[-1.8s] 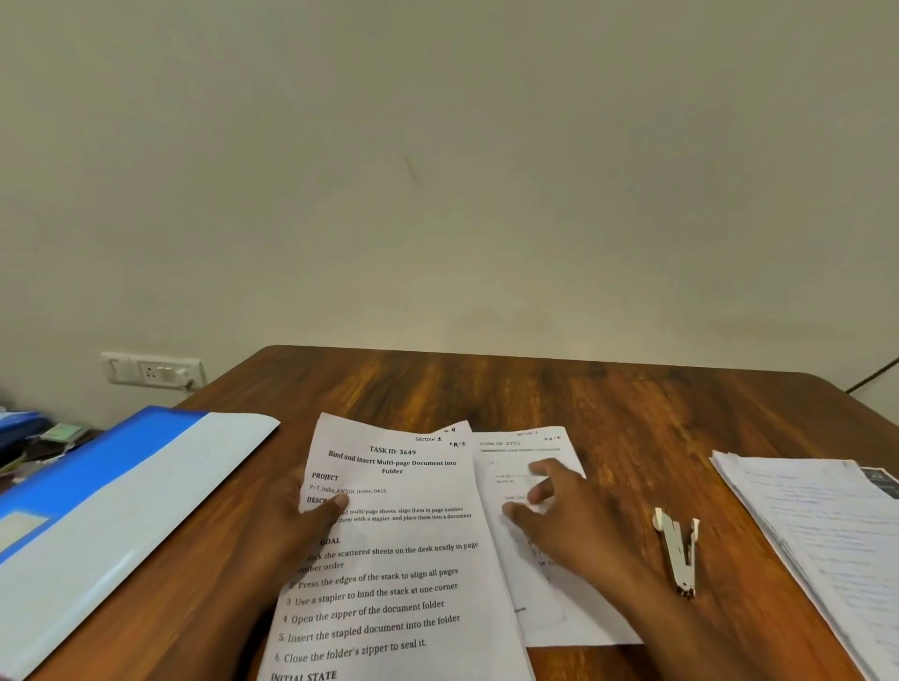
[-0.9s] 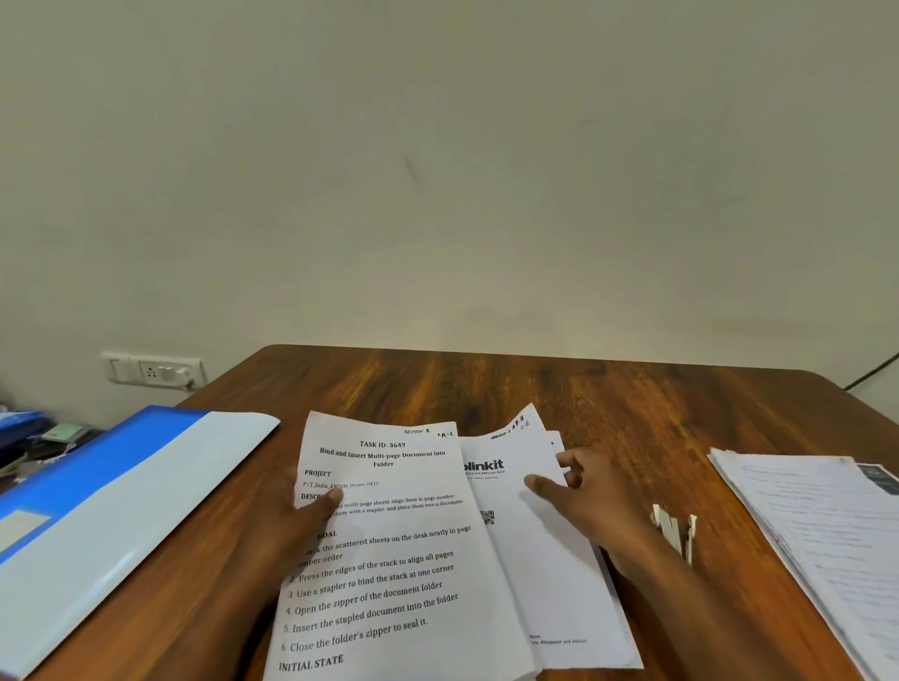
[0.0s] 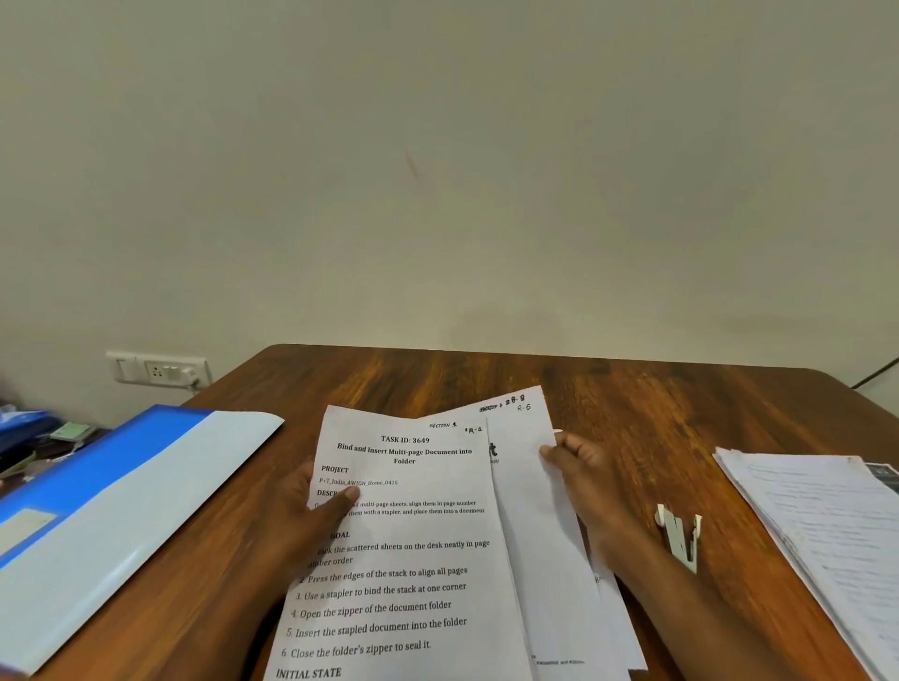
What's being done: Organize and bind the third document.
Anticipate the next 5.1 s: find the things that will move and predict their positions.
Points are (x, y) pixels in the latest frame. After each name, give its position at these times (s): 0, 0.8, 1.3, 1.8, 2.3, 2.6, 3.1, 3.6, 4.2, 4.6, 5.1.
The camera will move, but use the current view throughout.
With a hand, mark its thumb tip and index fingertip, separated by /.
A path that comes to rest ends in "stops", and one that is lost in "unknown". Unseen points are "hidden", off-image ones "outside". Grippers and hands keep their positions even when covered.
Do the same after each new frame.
stack of printed pages with task title sheet: (407, 541) (413, 533) (425, 527) (433, 525) (436, 522) (435, 524) (436, 515) (430, 504) (435, 514) stops
printed insole cleaning instruction sheet: (615, 618) (615, 618) (615, 618) (615, 618) (615, 618) (615, 618) (615, 618) (615, 618) (561, 550) (563, 564) (572, 564)
left hand: (356, 488)/(351, 471) (363, 481)/(357, 465) (370, 484)/(366, 467) (387, 481)/(365, 454) (391, 507)/(392, 488) (395, 511)/(391, 498) (400, 518)/(396, 488) (395, 510)/(393, 484) (402, 514)/(396, 487) (411, 511)/(398, 488) (399, 515)/(395, 492)
right hand: (545, 453)/(528, 446) (533, 447)/(525, 438) (511, 441)/(491, 454) (502, 463)/(499, 438) (507, 460)/(501, 438) (488, 477)/(482, 454) (492, 481)/(486, 455) (488, 472)/(479, 466) (536, 466)/(562, 443) (511, 498)/(539, 446) (532, 485)/(533, 496)

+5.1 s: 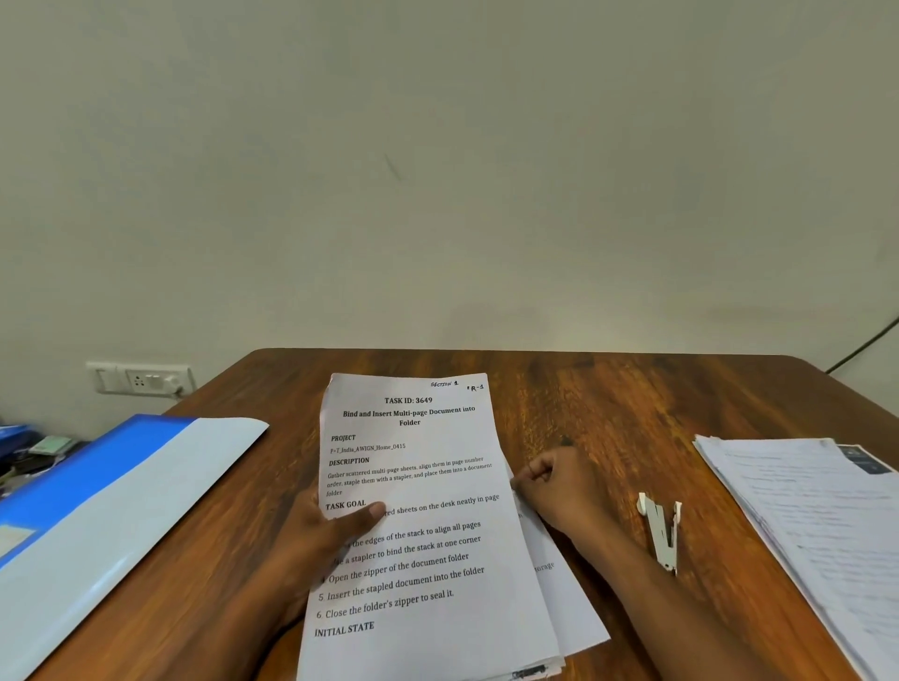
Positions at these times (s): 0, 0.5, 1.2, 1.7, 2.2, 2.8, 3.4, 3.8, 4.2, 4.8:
stack of printed pages with task title sheet: (417, 513) (417, 512) (416, 511) (416, 514) (428, 520) (430, 517) (461, 519) (461, 501) (524, 419) (508, 417)
printed insole cleaning instruction sheet: (545, 555) (547, 571) (545, 549) (549, 520) (542, 521) hidden hidden hidden hidden hidden
left hand: (383, 515)/(380, 492) (390, 513)/(379, 490) (379, 516)/(378, 492) (383, 518)/(381, 491) (391, 526)/(389, 494) (392, 530)/(389, 502) (410, 524)/(393, 483) (416, 521)/(398, 476) (455, 421)/(458, 412) (448, 486)/(444, 462)
right hand: (517, 479)/(518, 490) (518, 479)/(522, 499) (517, 472)/(516, 465) (564, 426)/(553, 428) (533, 422)/(515, 421) (485, 451)/(497, 425) (526, 463)/(538, 443) (534, 433)/(547, 410) (595, 366)/(601, 351) (552, 445)/(560, 429)

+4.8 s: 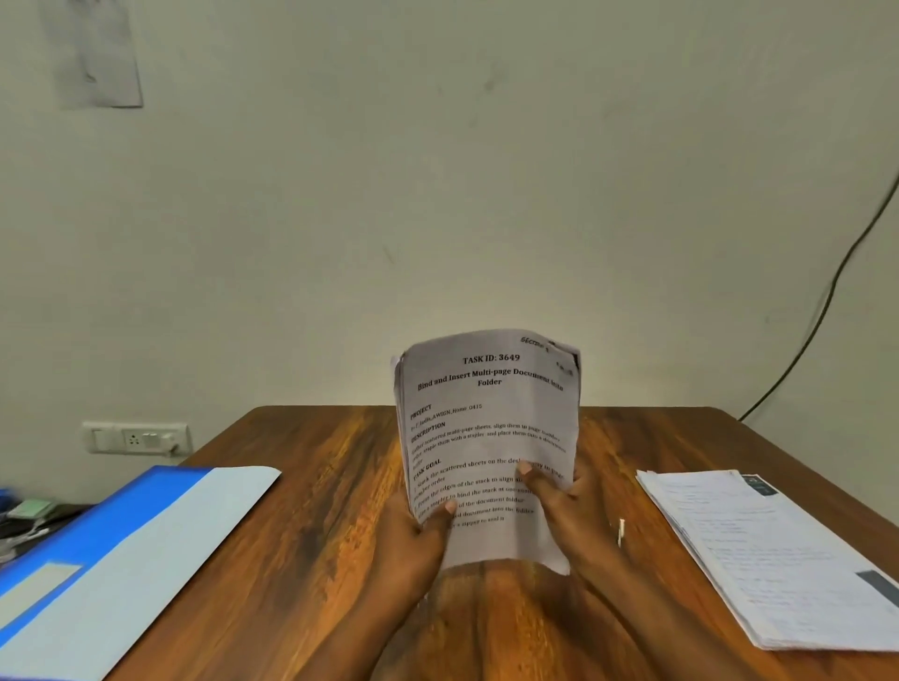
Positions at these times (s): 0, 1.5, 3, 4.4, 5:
stack of printed pages with task title sheet: (492, 449) (491, 468) stops
left hand: (449, 503)/(445, 485) (406, 515)/(427, 505) (416, 529)/(422, 519) (431, 526)/(428, 515) (426, 518)/(429, 513)
right hand: (523, 467)/(529, 456) (525, 495)/(520, 480) stops

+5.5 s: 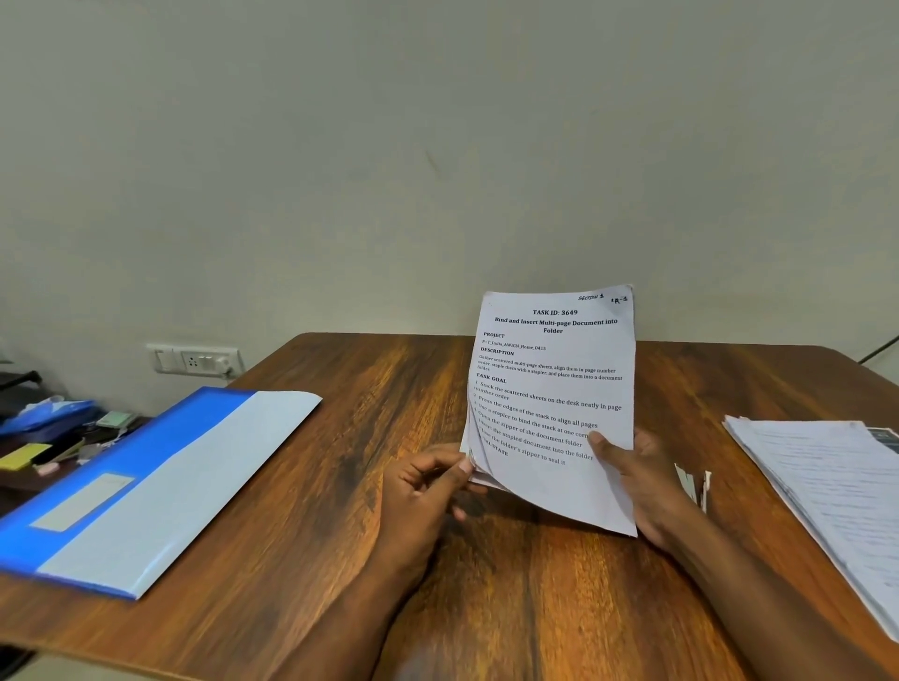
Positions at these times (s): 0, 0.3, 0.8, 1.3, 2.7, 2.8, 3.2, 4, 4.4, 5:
left hand: (466, 459)/(477, 459) (466, 459)/(471, 462) (461, 455)/(470, 444) (464, 458)/(458, 452) (459, 455)/(468, 451) (460, 457)/(468, 451) (452, 453)/(465, 452) (459, 460)/(457, 449) (455, 464)/(463, 449) (465, 470)/(456, 448)

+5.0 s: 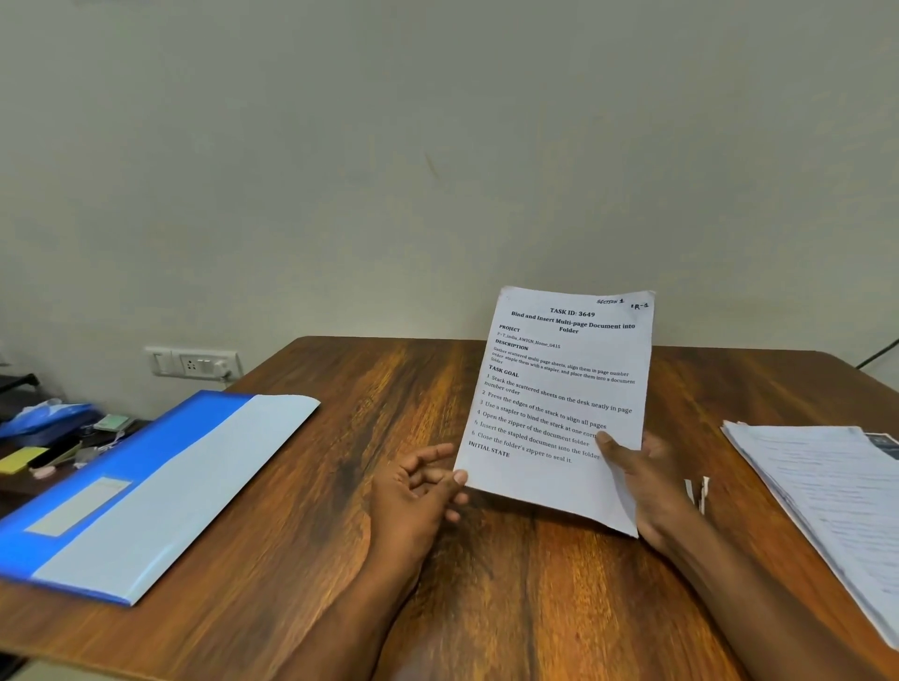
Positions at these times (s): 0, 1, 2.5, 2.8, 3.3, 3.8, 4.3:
stack of printed pages with task title sheet: (560, 407) (494, 375) (577, 421) (568, 422) (541, 455) (560, 480) (553, 513)
left hand: (462, 475)/(454, 453) (427, 463)/(421, 453) (487, 486)/(472, 449) (458, 454)/(467, 454) (453, 463)/(460, 464) (462, 480)/(467, 486) (456, 468)/(459, 482)
right hand: (596, 438)/(593, 419) (587, 461)/(580, 436) (618, 439)/(615, 423) (614, 440)/(605, 421) (595, 456)/(582, 437) (606, 438)/(594, 429) (594, 450)/(583, 442)

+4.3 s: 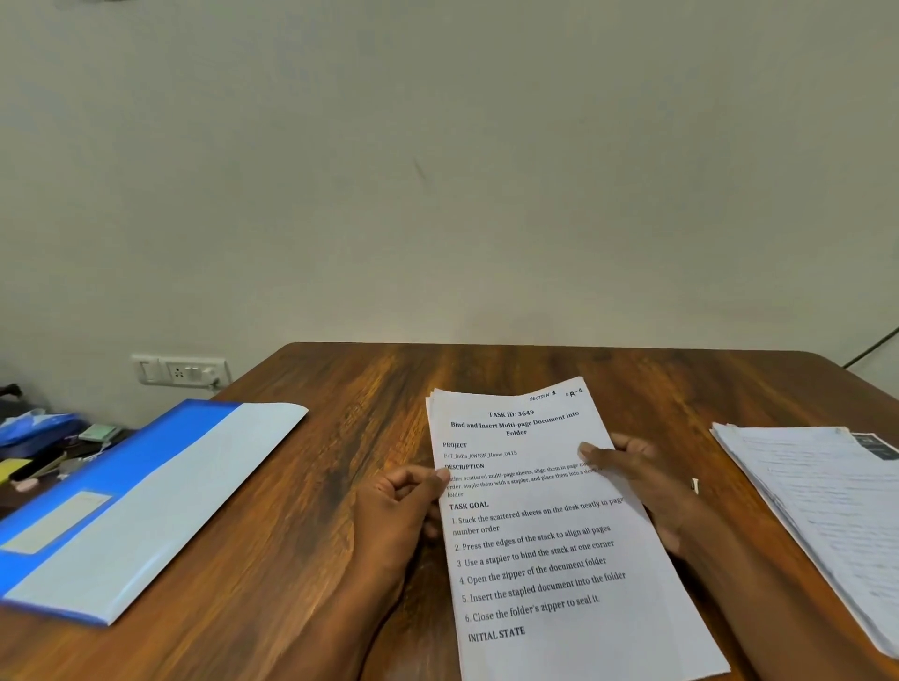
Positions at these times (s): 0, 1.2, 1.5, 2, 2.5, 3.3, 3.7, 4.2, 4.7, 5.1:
stack of printed pages with task title sheet: (542, 520) (550, 546) (550, 549) stops
left hand: (443, 475)/(446, 489) (452, 469)/(444, 458) (411, 449)/(439, 453) (418, 451)/(438, 447) (430, 457)/(432, 451) (471, 489)/(447, 456) (470, 486)/(456, 460) (473, 480)/(458, 457) (480, 490)/(462, 461) (485, 494)/(465, 466)
right hand: (583, 455)/(572, 447) (569, 461)/(560, 445) (564, 462)/(558, 446) (570, 470)/(556, 450) stops

